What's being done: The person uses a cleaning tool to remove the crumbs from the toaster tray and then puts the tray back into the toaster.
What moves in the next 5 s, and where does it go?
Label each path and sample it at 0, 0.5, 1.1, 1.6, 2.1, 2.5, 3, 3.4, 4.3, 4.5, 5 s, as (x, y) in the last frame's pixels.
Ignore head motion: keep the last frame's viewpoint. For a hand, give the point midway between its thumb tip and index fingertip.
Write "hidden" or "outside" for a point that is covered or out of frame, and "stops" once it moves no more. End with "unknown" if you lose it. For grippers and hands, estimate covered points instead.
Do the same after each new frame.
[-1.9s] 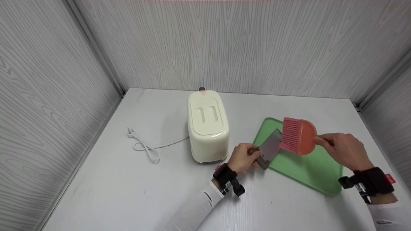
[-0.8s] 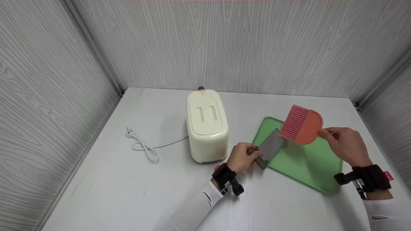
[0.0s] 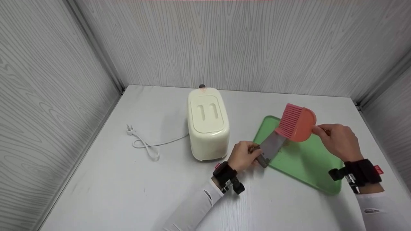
orange hand brush with pink bristles: (303, 125) (312, 132) (316, 132) (295, 142) (297, 146) (302, 141) (307, 137) (313, 133) (303, 125) (303, 130) (308, 137)
right hand: (309, 127) (318, 134) (323, 134) (303, 143) (304, 150) (311, 148) (312, 141) (318, 137) (308, 130) (308, 134) (313, 137)

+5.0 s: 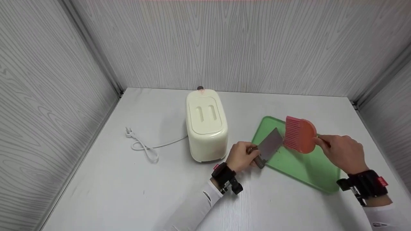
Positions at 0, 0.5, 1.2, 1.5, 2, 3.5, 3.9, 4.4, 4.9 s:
orange hand brush with pink bristles: (306, 137) (303, 136) (294, 142) (299, 142) (305, 139) (291, 145) (293, 148) (304, 147) (314, 142)
gray metal toaster crumb tray: (268, 148) (267, 148) (263, 149) (266, 148) (268, 148) (261, 158) (261, 154) (268, 148) (270, 149)
right hand: (311, 137) (310, 137) (303, 147) (308, 148) (314, 146) (299, 143) (300, 146) (311, 145) (322, 141)

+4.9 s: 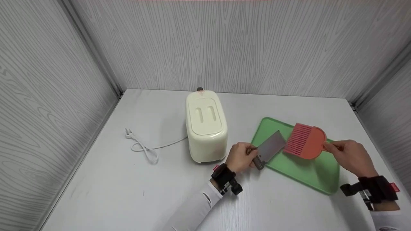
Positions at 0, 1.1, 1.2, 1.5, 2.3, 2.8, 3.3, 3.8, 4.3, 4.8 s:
orange hand brush with pink bristles: (313, 143) (296, 150) (298, 150) (301, 147) (312, 137) (306, 129) (304, 136) (312, 138) (300, 145) (298, 146)
right hand: (321, 142) (303, 152) (305, 152) (314, 151) (317, 142) (311, 136) (312, 144) (318, 142) (306, 151) (306, 152)

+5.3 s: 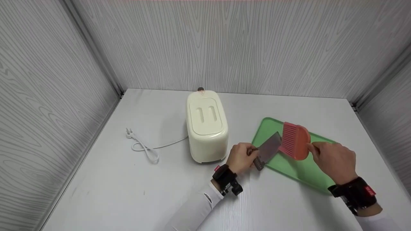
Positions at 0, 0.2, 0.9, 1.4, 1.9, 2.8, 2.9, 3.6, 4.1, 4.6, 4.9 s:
orange hand brush with pink bristles: (301, 143) (303, 142) (305, 133) (292, 141) (302, 143) (296, 147) (294, 147) (288, 151) (294, 145) (302, 140) (307, 138)
gray metal toaster crumb tray: (268, 150) (268, 151) (269, 151) (265, 154) (266, 151) (263, 152) (262, 153) (259, 159) (265, 153) (267, 151) (268, 150)
right hand: (310, 150) (311, 149) (311, 138) (299, 142) (308, 144) (305, 145) (301, 145) (294, 146) (301, 143) (308, 138) (312, 136)

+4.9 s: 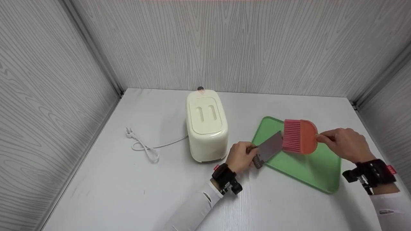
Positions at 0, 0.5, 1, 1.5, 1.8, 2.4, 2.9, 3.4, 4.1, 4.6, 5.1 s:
orange hand brush with pink bristles: (307, 137) (311, 136) (296, 145) (297, 145) (302, 143) (307, 138) (321, 134) (329, 145) (359, 152) (368, 157) (363, 158)
gray metal toaster crumb tray: (268, 149) (268, 149) (265, 150) (266, 150) (268, 150) (269, 148) (269, 148) (268, 149) (257, 153) stops
left hand: (256, 147) (255, 147) (255, 146) (256, 146) (256, 146) (256, 146) (254, 145) (250, 148) (240, 153) (238, 153) (237, 153)
right hand: (312, 135) (318, 134) (302, 143) (305, 146) (311, 145) (316, 141) (329, 139) (339, 152) (365, 161) (373, 166) (371, 167)

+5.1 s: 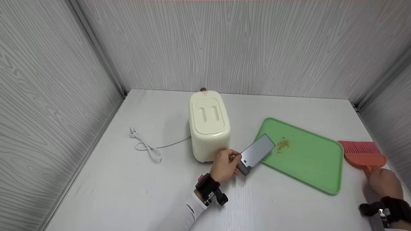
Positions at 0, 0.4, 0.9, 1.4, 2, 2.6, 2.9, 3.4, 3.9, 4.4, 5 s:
gray metal toaster crumb tray: (256, 153) (256, 154) (255, 154) (253, 154) (254, 153) (256, 151) (255, 150) (255, 147) (253, 149) (246, 160) (237, 172)
left hand: (239, 153) (239, 154) (239, 154) (236, 154) (237, 154) (240, 154) (240, 153) (239, 153) (239, 154) (230, 153) (206, 137)
right hand: (373, 169) (369, 173) (369, 169) (334, 156) (293, 156) (262, 162) (252, 162) (245, 163) (245, 166) (244, 180) (237, 193)

